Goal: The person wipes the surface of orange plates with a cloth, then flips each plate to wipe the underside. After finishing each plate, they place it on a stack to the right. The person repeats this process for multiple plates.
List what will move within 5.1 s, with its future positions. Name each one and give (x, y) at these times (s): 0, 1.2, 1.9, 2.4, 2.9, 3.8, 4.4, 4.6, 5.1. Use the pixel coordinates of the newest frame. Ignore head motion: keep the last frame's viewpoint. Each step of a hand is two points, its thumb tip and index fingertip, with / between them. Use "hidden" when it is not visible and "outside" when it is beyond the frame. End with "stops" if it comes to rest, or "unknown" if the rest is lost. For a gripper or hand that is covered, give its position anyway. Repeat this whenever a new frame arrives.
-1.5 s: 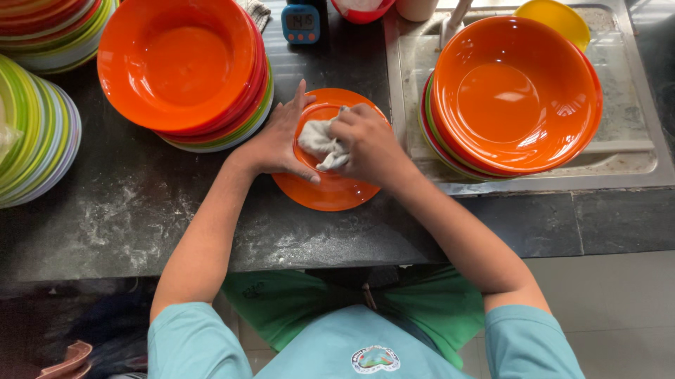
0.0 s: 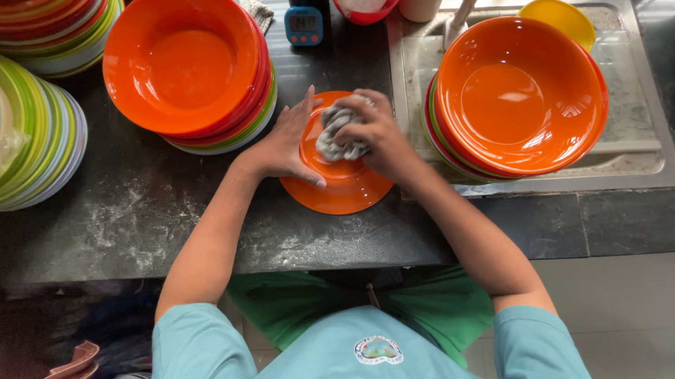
grey striped cloth: (342, 133) (335, 141) (336, 136) (330, 155) (332, 156) (331, 153) (353, 127) (346, 132) (328, 152)
right hand: (357, 153)/(341, 142) (334, 169)/(329, 123) (334, 164)/(336, 131) (333, 187)/(331, 151) (334, 186)/(331, 150) (334, 181)/(330, 152) (345, 151)/(345, 107) (343, 160)/(341, 100) (332, 180)/(321, 129)

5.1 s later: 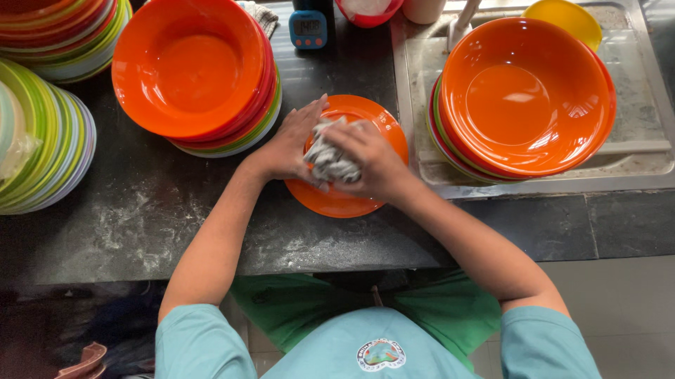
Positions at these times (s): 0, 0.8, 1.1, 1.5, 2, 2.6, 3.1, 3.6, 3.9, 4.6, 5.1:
grey striped cloth: (332, 155) (349, 135) (365, 120) (352, 135) (367, 118) (336, 143) (325, 157) (338, 144) (326, 155) (344, 129) (323, 149)
right hand: (336, 183)/(326, 132) (343, 160)/(346, 109) (356, 144)/(360, 94) (346, 161)/(349, 111) (360, 142)/(362, 94) (343, 176)/(335, 126) (331, 187)/(320, 142) (343, 174)/(335, 124) (338, 184)/(325, 138) (336, 157)/(340, 106) (328, 183)/(324, 134)

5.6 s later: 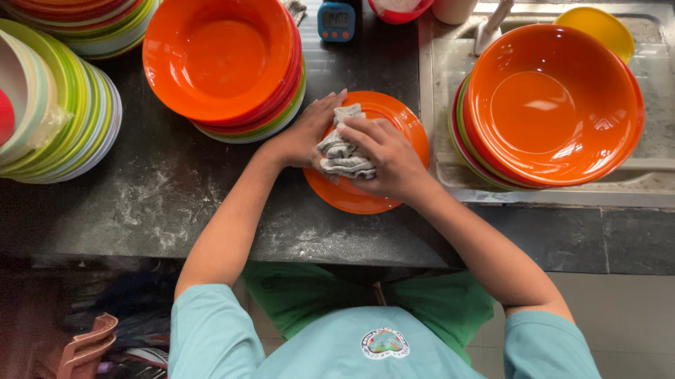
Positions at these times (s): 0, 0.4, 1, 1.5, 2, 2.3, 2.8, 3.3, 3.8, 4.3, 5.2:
grey striped cloth: (346, 147) (341, 154) (373, 122) (371, 120) (363, 126) (356, 123) (350, 117) (343, 172) (344, 147) (347, 197) (366, 171)
orange plate: (366, 152) (364, 154) (365, 152) (365, 152) (363, 155) (365, 150) (363, 150) (364, 151) (380, 181) (401, 140) (592, 106)
left hand: (337, 181)/(342, 89) (344, 174)/(343, 88) (334, 184)/(346, 98) (336, 184)/(347, 98) (339, 172)/(335, 85) (341, 176)/(344, 83) (347, 141)/(333, 73) (346, 207)/(306, 163) (352, 183)/(306, 133) (376, 218)/(344, 144) (538, 99)/(530, 42)
right hand: (353, 178)/(345, 129) (349, 186)/(338, 138) (372, 159)/(367, 102) (374, 155)/(374, 95) (370, 161)/(366, 105) (368, 170)/(379, 93) (370, 190)/(390, 92) (371, 153)/(391, 99) (412, 175)/(405, 153) (441, 230)/(424, 203) (609, 168)/outside

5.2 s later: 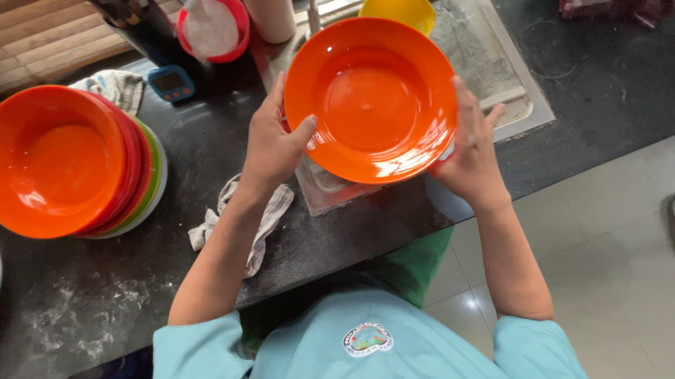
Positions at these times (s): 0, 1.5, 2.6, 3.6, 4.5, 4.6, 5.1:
grey striped cloth: (245, 224) (245, 224) (245, 224) (245, 224) (224, 203) (229, 215) (280, 220)
orange plate: (51, 162) (51, 162) (51, 162) (63, 167) (121, 153) (132, 153) (176, 198)
left hand: (313, 117)/(286, 68) (198, 204)/(162, 172) outside outside (38, 223)/outside (48, 227)/(5, 205) (103, 258)/(70, 233)
right hand: (410, 147)/(456, 78) (247, 263)/(232, 200) (79, 182)/(58, 117) (98, 169)/(68, 108) (221, 227)/(190, 204) (230, 225)/(197, 208) (255, 246)/(253, 215)

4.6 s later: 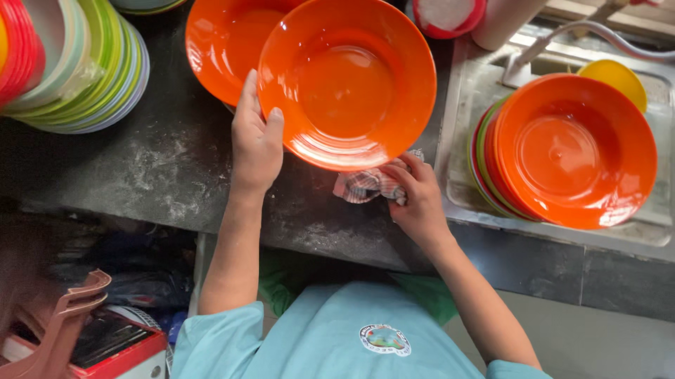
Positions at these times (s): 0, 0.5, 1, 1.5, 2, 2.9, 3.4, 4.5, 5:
grey striped cloth: (377, 181) (456, 223) (386, 175) (417, 162) (410, 172) (402, 159) (399, 165) (402, 181) (385, 178)
orange plate: (346, 82) (350, 141) (401, 161) (410, 160) (393, 168) (396, 168) (395, 168) (392, 162) (391, 164)
left hand: (280, 111)/(259, 71) (300, 163)/(283, 124) (359, 170)/(347, 136) (416, 208)/(450, 159) (422, 176)/(443, 134) (411, 192)/(428, 152) (414, 188)/(423, 152) (407, 219)/(433, 172) (394, 209)/(422, 174)
right hand: (394, 196)/(386, 167) (458, 240)/(491, 217) (401, 194)/(398, 163) (422, 216)/(471, 166) (421, 222)/(466, 169) (422, 222)/(471, 166) (422, 216)/(470, 167) (416, 220)/(466, 165) (416, 222)/(468, 165)

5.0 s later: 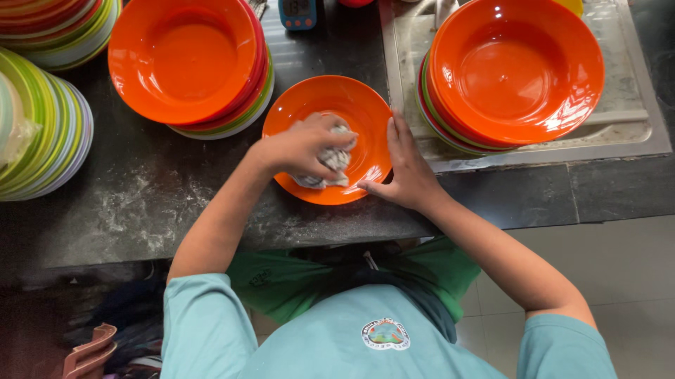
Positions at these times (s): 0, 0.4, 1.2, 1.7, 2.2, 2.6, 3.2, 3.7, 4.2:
grey striped cloth: (328, 154) (318, 159) (324, 146) (343, 156) (314, 163) (310, 161) (347, 152) (338, 163) (318, 151)
orange plate: (329, 139) (328, 145) (323, 148) stops
left hand: (338, 179)/(355, 138) (336, 183)/(356, 134) (340, 168)/(348, 117) (339, 180)/(360, 133) (326, 187)/(356, 144) (325, 185)/(353, 139) (339, 180)/(362, 134) (330, 189)/(363, 146) (330, 173)/(352, 125)
right hand: (364, 186)/(394, 116) (370, 180)/(386, 122) (362, 185)/(378, 113) stops

